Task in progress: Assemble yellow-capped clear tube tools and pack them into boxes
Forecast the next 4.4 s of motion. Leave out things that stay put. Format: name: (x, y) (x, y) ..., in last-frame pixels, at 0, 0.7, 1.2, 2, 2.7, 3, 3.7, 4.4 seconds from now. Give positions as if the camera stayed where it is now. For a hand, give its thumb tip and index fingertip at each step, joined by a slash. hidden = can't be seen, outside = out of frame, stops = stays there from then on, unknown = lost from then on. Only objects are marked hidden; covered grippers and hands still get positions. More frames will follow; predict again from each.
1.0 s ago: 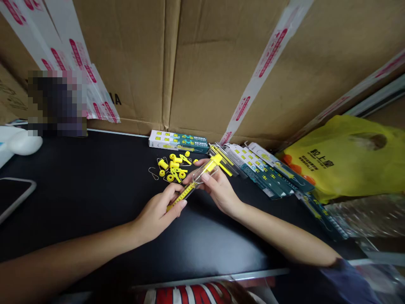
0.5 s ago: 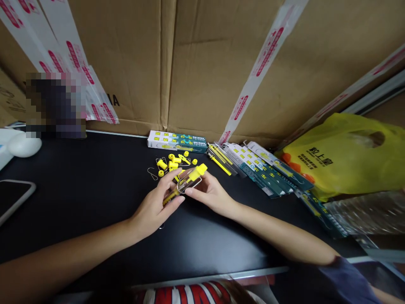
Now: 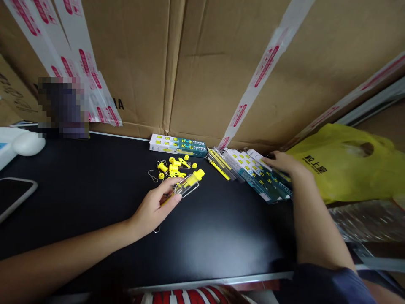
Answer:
clear tube tool with yellow cap: (184, 187) (182, 184) (168, 173) (180, 190) (182, 192) (184, 193) (188, 198) (185, 191)
long white and teal box: (269, 165) (266, 161) (199, 193) (200, 193) (223, 201) (223, 202) (225, 200) (237, 190)
left hand: (179, 195)/(183, 181) (177, 194)/(179, 188) (167, 184)/(166, 179) (176, 201)/(178, 191) (179, 203)/(180, 195) (181, 204)/(182, 197) (183, 209)/(184, 203) (183, 198)/(187, 197)
right hand: (260, 157)/(266, 153) (257, 160)/(265, 153) (200, 205)/(189, 183) (194, 196)/(185, 188) (186, 208)/(192, 193) (187, 206)/(191, 196) (190, 205)/(190, 195) (202, 191)/(204, 177)

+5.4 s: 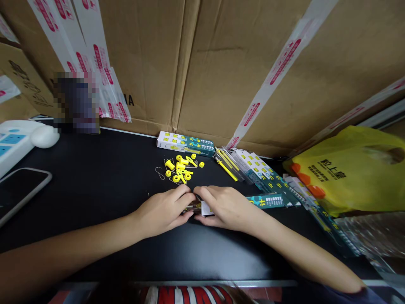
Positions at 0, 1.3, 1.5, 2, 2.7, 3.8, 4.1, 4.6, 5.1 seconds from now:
clear tube tool with yellow cap: (195, 206) (189, 195) (190, 193) (197, 183) (197, 191) (197, 205) stops
long white and teal box: (244, 203) (235, 203) (236, 200) (238, 193) (235, 201) (228, 210) (227, 213) (228, 212) (237, 214)
left hand: (188, 211)/(192, 203) (185, 196)/(188, 183) (183, 191)/(185, 178) (181, 183)/(177, 189) (186, 193)/(182, 197) (191, 208)/(185, 214) (193, 210)/(189, 215) (189, 205)/(189, 207) (183, 205)/(184, 207)
right hand: (197, 217)/(196, 199) (199, 209)/(201, 199) (201, 206)/(203, 196) (206, 198)/(204, 182) (203, 204)/(204, 188) (198, 220)/(194, 203) (194, 222)/(191, 203) (196, 220)/(194, 200) (195, 218)/(193, 201)

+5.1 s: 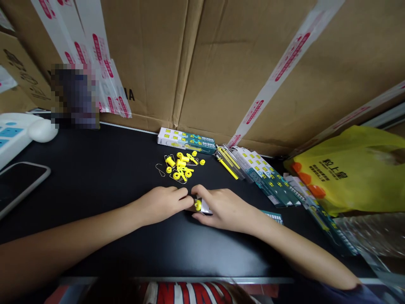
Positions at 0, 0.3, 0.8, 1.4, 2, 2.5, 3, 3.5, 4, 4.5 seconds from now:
long white and teal box: (237, 212) (240, 213) (229, 212) (226, 209) (224, 209) (221, 207) (225, 207) (228, 212) stops
left hand: (183, 202)/(184, 204) (178, 202)/(182, 202) (188, 207)/(189, 206) (192, 201)/(189, 204) (191, 201)/(193, 200) (192, 204)/(191, 198) (189, 197)/(188, 189) (194, 207)/(184, 206) (197, 215)/(181, 212) (195, 218)/(186, 210)
right hand: (195, 215)/(193, 198) (196, 213)/(194, 199) (189, 216)/(190, 196) (190, 216)/(194, 194) (199, 214)/(192, 197) (195, 213)/(195, 201) (195, 206)/(193, 201) (194, 214)/(191, 202) (193, 217)/(189, 200) (192, 219)/(188, 199)

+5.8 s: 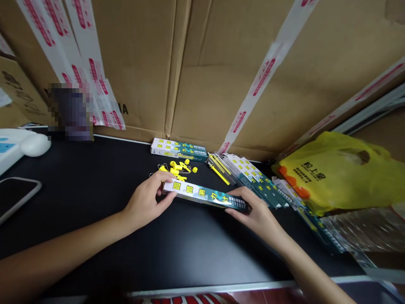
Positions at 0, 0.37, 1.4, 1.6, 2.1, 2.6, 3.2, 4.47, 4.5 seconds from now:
long white and teal box: (206, 195) (195, 153) (174, 148) (167, 156) (180, 140) stops
left hand: (172, 191)/(171, 184) (165, 183)/(168, 165) (165, 179)/(157, 152) (163, 174)/(148, 148) (170, 184)/(180, 175) (169, 183)/(178, 176) (173, 193)/(182, 188) (173, 196)/(181, 198) (173, 196)/(181, 199)
right hand: (229, 206)/(228, 197) (217, 164)/(217, 156) (192, 165)/(198, 158) (183, 181)/(188, 169) (200, 148)/(198, 139) (198, 146)/(198, 142) (191, 195)/(186, 194) (216, 176)/(219, 175) (216, 176)/(219, 175)

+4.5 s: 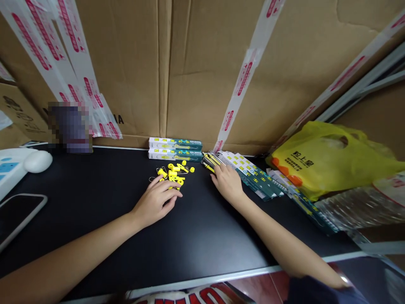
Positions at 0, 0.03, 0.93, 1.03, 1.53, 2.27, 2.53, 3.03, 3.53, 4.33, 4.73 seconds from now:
thin yellow plastic rod: (211, 169) (211, 169) (210, 170) (208, 168) (189, 199) (186, 190) (183, 196) (178, 193) (177, 189) (181, 194) (181, 193)
round yellow cap: hidden hidden hidden hidden hidden hidden hidden hidden (194, 187) (195, 196) (194, 195)
left hand: (174, 196)/(181, 197) (174, 196)/(181, 198) (177, 205)/(185, 207) (178, 205)/(187, 204) (181, 201)/(177, 204) (179, 198)/(178, 196) (181, 203)/(178, 201) (178, 198)/(179, 198) (175, 196)/(178, 195) (176, 200)/(179, 200) (176, 199)/(179, 199)
right hand: (213, 174)/(216, 173) (213, 174)/(216, 172) (214, 173)/(212, 165) (212, 173)/(212, 165) (191, 201)/(195, 201) (201, 186)/(204, 186) (196, 193)/(198, 193) (189, 187)/(184, 181) (195, 192)/(195, 186) (192, 200)/(191, 196) (194, 200)/(188, 195)

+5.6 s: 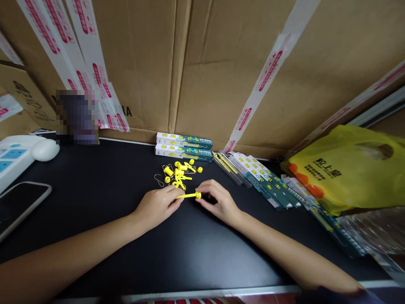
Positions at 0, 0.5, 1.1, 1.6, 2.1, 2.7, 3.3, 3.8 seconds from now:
thin yellow plastic rod: (187, 196) (191, 207) (192, 202) (189, 201) (186, 192) (185, 195) (185, 199) (187, 209)
round yellow cap: (198, 195) (191, 207) hidden hidden hidden hidden hidden hidden
left hand: (181, 198)/(184, 199) (187, 216)/(190, 200) (179, 201)/(189, 199) (186, 203)/(191, 201) (182, 196)/(189, 193) (183, 196)/(187, 195) (182, 201)/(187, 201) (185, 210)/(187, 213)
right hand: (198, 200)/(196, 194) (193, 216)/(196, 208) (199, 204)/(198, 203) (198, 200)/(198, 199) (196, 177)/(195, 176) (195, 172)/(193, 174) (188, 180)/(189, 180) (193, 178)/(191, 177)

